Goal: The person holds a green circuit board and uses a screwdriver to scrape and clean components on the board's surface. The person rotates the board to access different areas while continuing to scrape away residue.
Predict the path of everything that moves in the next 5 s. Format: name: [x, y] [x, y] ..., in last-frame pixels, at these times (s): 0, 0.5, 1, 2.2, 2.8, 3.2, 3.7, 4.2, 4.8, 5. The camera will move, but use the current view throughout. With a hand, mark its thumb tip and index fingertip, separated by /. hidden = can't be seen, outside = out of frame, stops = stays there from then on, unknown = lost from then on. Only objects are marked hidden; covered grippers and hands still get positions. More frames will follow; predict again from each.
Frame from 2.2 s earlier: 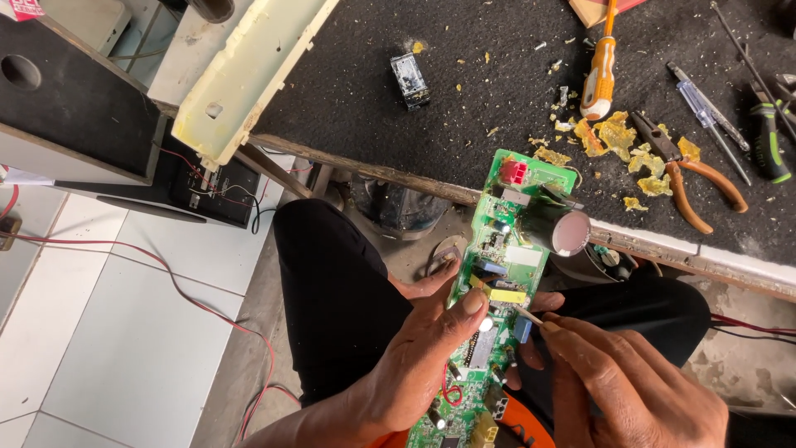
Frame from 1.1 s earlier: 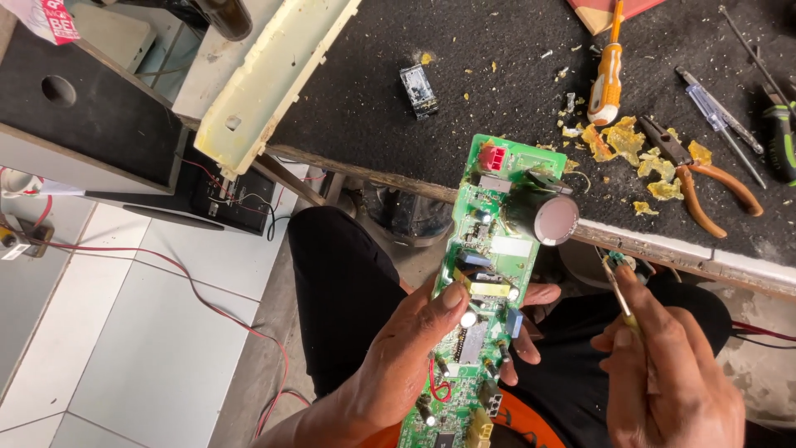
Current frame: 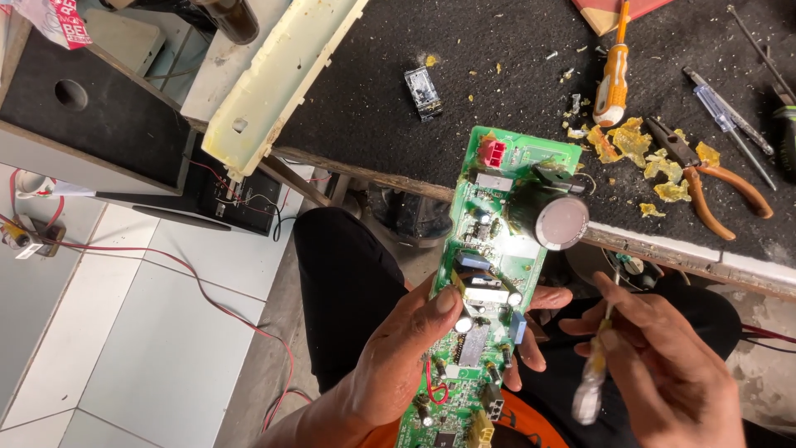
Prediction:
green circuit board: [486, 292] [490, 298] [487, 292] [498, 308] [502, 312] [498, 311] [499, 313] [502, 316] [497, 314] [497, 310]
clear-handled tester screwdriver: [599, 345] [720, 405] [569, 420] [560, 424] [566, 426] [559, 427] [571, 427] [566, 433] [563, 429] [585, 426]
left hand: [457, 295]/[554, 295] [468, 318]/[535, 287] [458, 316]/[528, 264] [521, 360]/[559, 317] [525, 361]/[563, 321] [523, 357]/[560, 317] [525, 365]/[560, 321] [530, 369]/[567, 331] [528, 358]/[558, 329] [524, 357]/[554, 326]
right hand: [604, 338]/[599, 280] [698, 421]/[657, 353] [555, 420]/[553, 391] [518, 403]/[532, 388] [526, 407]/[536, 383] [520, 400]/[521, 382] [530, 404]/[531, 398] [553, 435]/[538, 387] [548, 423]/[529, 377] [532, 387]/[543, 383]

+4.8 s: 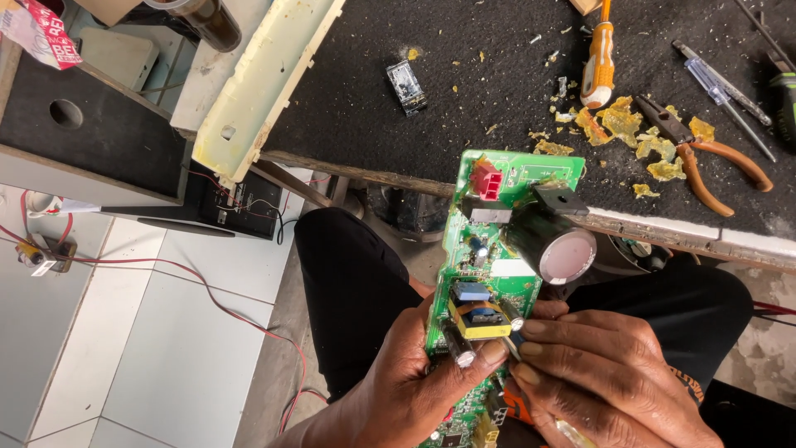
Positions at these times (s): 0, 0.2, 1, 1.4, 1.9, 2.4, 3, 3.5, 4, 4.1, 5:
clear-handled tester screwdriver: [555, 417] [572, 412] [546, 422] [542, 422] [545, 426] [549, 421] [552, 418] [547, 421] [543, 422] [544, 423] [564, 415]
left hand: [509, 347]/[543, 316] [507, 346]/[539, 314] [504, 348]/[539, 299] [502, 346]/[534, 297] [507, 346]/[543, 307] [513, 348]/[544, 310] [510, 349]/[542, 310] [512, 342]/[550, 306] [504, 343]/[532, 298] [508, 341]/[538, 300] [514, 336]/[541, 308]
right hand: [540, 411]/[519, 366] [519, 376]/[530, 371] [513, 411]/[505, 372] [507, 395]/[512, 381] [510, 383]/[516, 380] [513, 391]/[518, 375] [516, 385]/[516, 370] [507, 380]/[511, 380] [516, 382]/[517, 377] [518, 381]/[519, 376] [528, 389]/[522, 374]

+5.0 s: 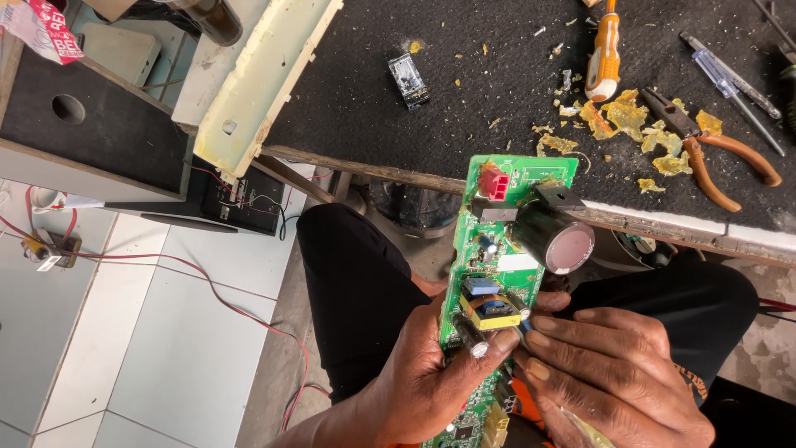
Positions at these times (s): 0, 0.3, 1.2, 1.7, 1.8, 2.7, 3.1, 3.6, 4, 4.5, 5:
green circuit board: [489, 300] [487, 298] [487, 302] [486, 303] [485, 302] [489, 308] [488, 307] [487, 305] [487, 300] [473, 298] [458, 303]
clear-handled tester screwdriver: [565, 412] [563, 415] [559, 422] [566, 421] [568, 422] [569, 427] [572, 426] [577, 421] [599, 410] [595, 392] [610, 389]
left hand: [514, 333]/[542, 305] [508, 332]/[544, 300] [507, 341]/[541, 305] [515, 338]/[549, 313] [514, 338]/[547, 314] [512, 343]/[546, 311] [516, 342]/[549, 318] [506, 341]/[523, 321] [509, 352]/[540, 313] [488, 356]/[547, 313] [468, 371]/[541, 299]
right hand: [529, 386]/[522, 371] [537, 392]/[513, 367] [518, 380]/[514, 367] [532, 391]/[514, 372] [530, 393]/[507, 372] [535, 401]/[528, 371] [546, 404]/[515, 377] [547, 411]/[513, 380] [568, 411]/[559, 385] [578, 380]/[575, 352] [575, 355]/[580, 366]

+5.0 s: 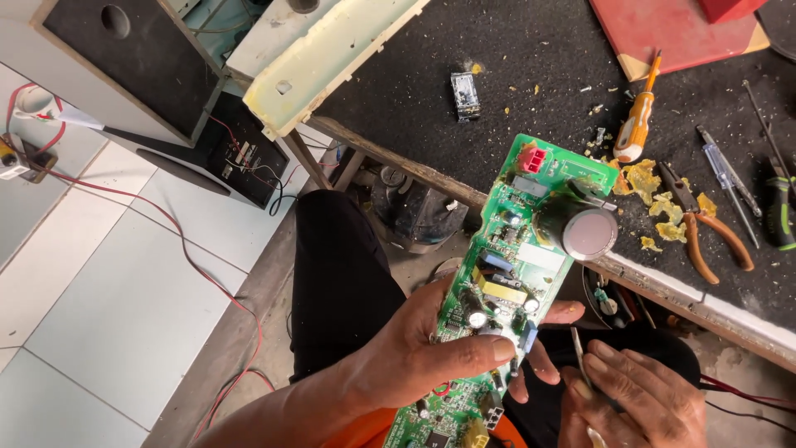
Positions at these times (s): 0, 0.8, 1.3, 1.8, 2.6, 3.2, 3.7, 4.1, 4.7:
green circuit board: [501, 294] [529, 310] [530, 313] [536, 319] [542, 322] [538, 316] [538, 319] [527, 330] [524, 331]
clear-handled tester screwdriver: [591, 412] [658, 420] [551, 422] [535, 432] [532, 432] [545, 431] [551, 433] [616, 442] [636, 424]
left hand: [513, 351]/[570, 308] [544, 380]/[585, 329] [555, 379]/[593, 313] [553, 379]/[591, 323] [563, 375]/[600, 317] [560, 366]/[588, 314] [560, 369]/[601, 324] [544, 378]/[561, 364] [551, 370]/[560, 331]
right hand: [564, 376]/[567, 387] [615, 435]/[633, 370] [544, 415]/[542, 393] [526, 425]/[526, 405] [511, 419]/[515, 397] [517, 411]/[525, 381] [528, 409]/[535, 388] [578, 445]/[577, 407] [597, 431]/[571, 386]

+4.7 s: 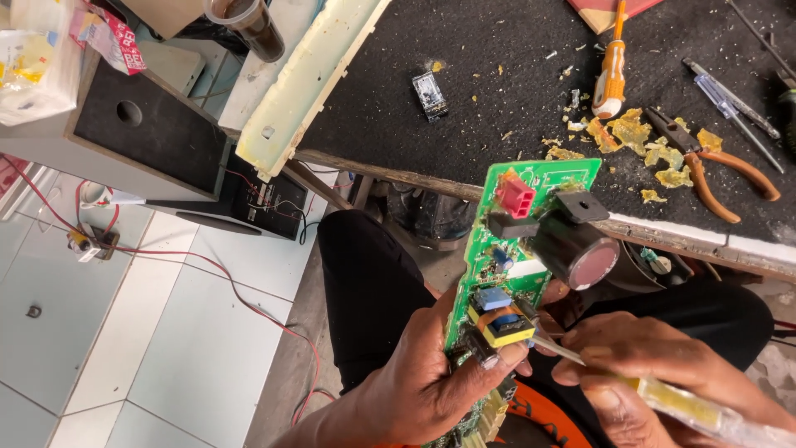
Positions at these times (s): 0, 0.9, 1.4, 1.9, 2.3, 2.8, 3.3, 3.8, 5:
green circuit board: [495, 314] [481, 324] [484, 325] [488, 324] [477, 320] [475, 326] [481, 329] [478, 334] [487, 322]
clear-handled tester screwdriver: [639, 387] [618, 366] [616, 368] [614, 377] [606, 395] [631, 401] [648, 406] [642, 404] [611, 390]
left hand: [517, 347]/[536, 307] [499, 338]/[518, 289] [488, 353]/[503, 297] [493, 355]/[496, 290] [481, 342]/[518, 295] [483, 349]/[522, 298] [483, 359]/[511, 314] [479, 371]/[504, 318] [497, 376]/[516, 327]
right hand: [602, 400]/[569, 359] [576, 354]/[558, 347] [572, 361]/[555, 348] [565, 371]/[562, 345] [559, 394]/[558, 377] [594, 398]/[579, 378] [649, 411]/[609, 380] [631, 413]/[613, 383] [563, 395]/[576, 381]

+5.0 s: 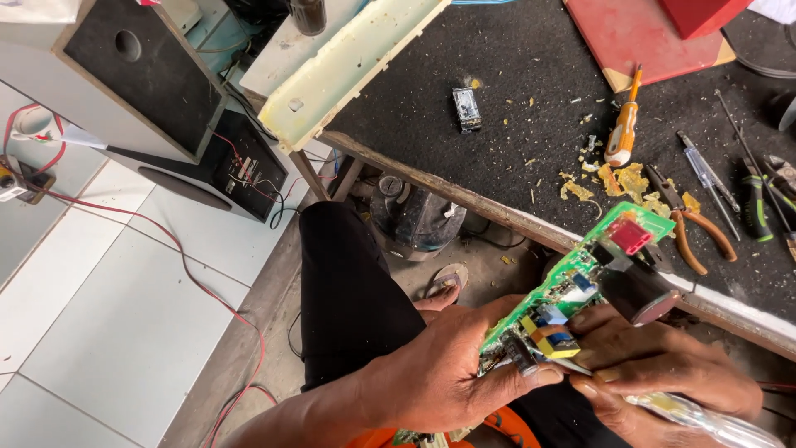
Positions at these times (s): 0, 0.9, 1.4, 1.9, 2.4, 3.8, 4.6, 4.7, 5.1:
green circuit board: [539, 325] [535, 330] [531, 331] [536, 335] [534, 338] [536, 330] [542, 325] [544, 321] [558, 315]
clear-handled tester screwdriver: [641, 398] [633, 400] [626, 400] [631, 399] [627, 397] [643, 419] [654, 415] [667, 425] [666, 426]
left hand: [553, 375]/[562, 333] [538, 366]/[551, 335] [532, 364]/[548, 321] [534, 368]/[556, 316] [527, 364]/[561, 313] [539, 361]/[562, 321] [548, 363]/[562, 340] [551, 361]/[574, 326] [573, 353]/[608, 302]
right hand: [591, 401]/[609, 388] [574, 395]/[594, 377] [568, 393]/[585, 383] [568, 394]/[582, 383] [556, 391]/[577, 374] [579, 411]/[576, 381] [580, 396]/[579, 382] [616, 405]/[592, 390] [622, 393]/[604, 384]

